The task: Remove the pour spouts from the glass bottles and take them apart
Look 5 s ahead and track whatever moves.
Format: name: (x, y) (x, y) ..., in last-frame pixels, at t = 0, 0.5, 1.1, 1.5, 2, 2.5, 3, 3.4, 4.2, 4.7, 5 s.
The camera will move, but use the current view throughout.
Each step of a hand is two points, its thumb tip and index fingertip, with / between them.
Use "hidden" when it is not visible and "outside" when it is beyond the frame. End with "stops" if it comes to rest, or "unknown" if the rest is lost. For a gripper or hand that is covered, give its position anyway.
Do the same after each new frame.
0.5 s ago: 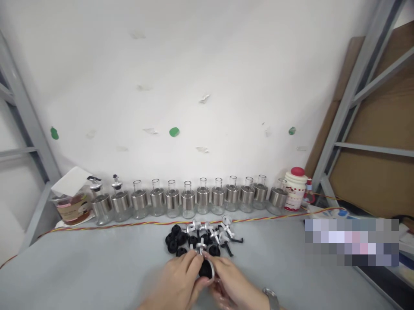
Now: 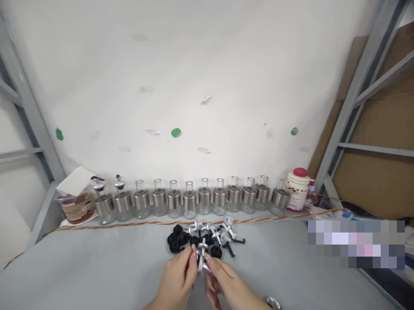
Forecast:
glass bottle with steel sleeve and pour spout: (123, 201) (123, 201) (123, 201) (123, 201) (123, 201) (123, 201) (123, 201) (123, 201) (122, 202) (122, 202) (165, 221)
black spout stopper: hidden hidden hidden (193, 272) (160, 230) (163, 246) (161, 246) (161, 246) (161, 246) (161, 246) hidden
silver pour spout top: (202, 263) (201, 270) (201, 269) (199, 273) (206, 269) (213, 245) hidden hidden hidden hidden hidden
left hand: (194, 253)/(196, 266) (198, 257)/(199, 269) (195, 247)/(200, 268) (188, 256)/(194, 266) (158, 224)/(163, 238) (167, 227)/(159, 244) (135, 205)/(132, 213) (120, 215)/(111, 211) (131, 207)/(114, 207) (133, 203)/(114, 200) (159, 219)/(164, 206)
right hand: (206, 254)/(204, 276) (201, 280)/(206, 291) (210, 281)/(210, 288) (202, 276)/(209, 302) (214, 278)/(216, 284) (219, 249)/(214, 250) (219, 242)/(214, 230) (212, 255)/(205, 246) (208, 271)/(200, 263) (210, 268)/(200, 262) (226, 233)/(208, 244)

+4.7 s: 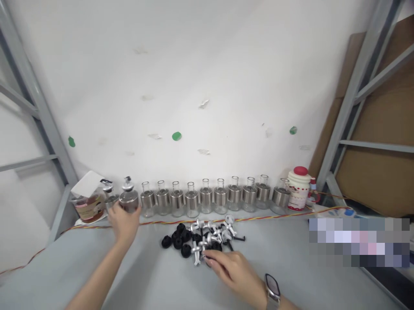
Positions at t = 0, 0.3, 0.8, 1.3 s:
glass bottle with steel sleeve and pour spout: (129, 202) (166, 218) (177, 232) (175, 231)
left hand: (139, 203)/(122, 200) (163, 218)/(167, 205) (168, 231)/(182, 213) (168, 229)/(184, 212)
right hand: (211, 261)/(202, 256) (226, 230)/(209, 241) (219, 256)/(209, 232) (214, 253)/(207, 232)

